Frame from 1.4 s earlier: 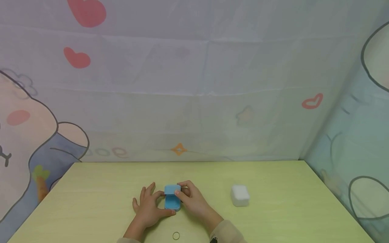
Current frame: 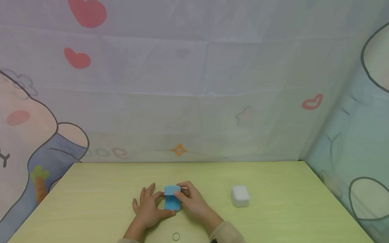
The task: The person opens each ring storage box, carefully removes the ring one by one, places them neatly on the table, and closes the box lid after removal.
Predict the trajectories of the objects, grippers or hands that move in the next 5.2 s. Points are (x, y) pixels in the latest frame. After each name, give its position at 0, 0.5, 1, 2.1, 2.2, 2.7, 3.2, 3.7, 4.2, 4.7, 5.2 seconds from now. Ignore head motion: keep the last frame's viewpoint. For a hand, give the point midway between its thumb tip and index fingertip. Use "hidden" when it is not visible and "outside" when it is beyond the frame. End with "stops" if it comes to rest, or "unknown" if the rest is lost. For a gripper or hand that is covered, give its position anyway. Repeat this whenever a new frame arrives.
right hand: (176, 184) (174, 183) (174, 184) (173, 186) (173, 186) (173, 187) (173, 187) (173, 187) (173, 188) (173, 188) (172, 192)

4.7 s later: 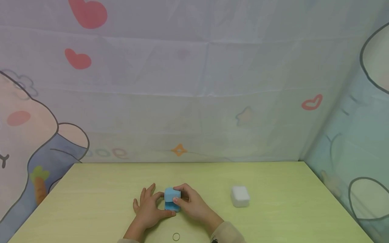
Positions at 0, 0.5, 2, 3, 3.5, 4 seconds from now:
left hand: (171, 199) (172, 199) (171, 198) (170, 191) (173, 189) (176, 190)
right hand: (173, 189) (172, 193) (173, 195) (186, 189) (194, 189) (201, 189)

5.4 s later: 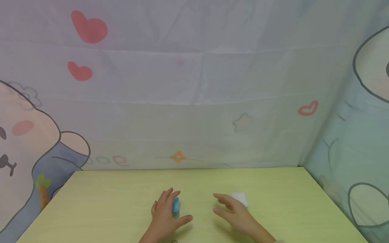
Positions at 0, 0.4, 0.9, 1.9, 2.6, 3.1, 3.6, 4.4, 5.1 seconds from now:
left hand: (185, 198) (188, 198) (194, 199) (203, 199) (209, 200) (211, 200) (214, 200) (218, 200) (223, 201)
right hand: (212, 196) (214, 193) (220, 190) (230, 191) (235, 191) (237, 191) (238, 193) (238, 194) (235, 194)

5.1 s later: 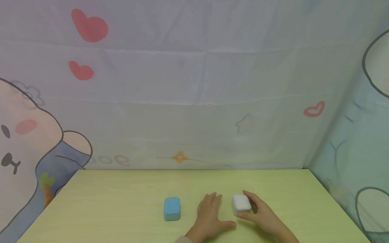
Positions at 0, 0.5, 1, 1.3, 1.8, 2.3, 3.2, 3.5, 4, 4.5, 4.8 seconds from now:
left hand: (225, 203) (229, 203) (231, 205) stops

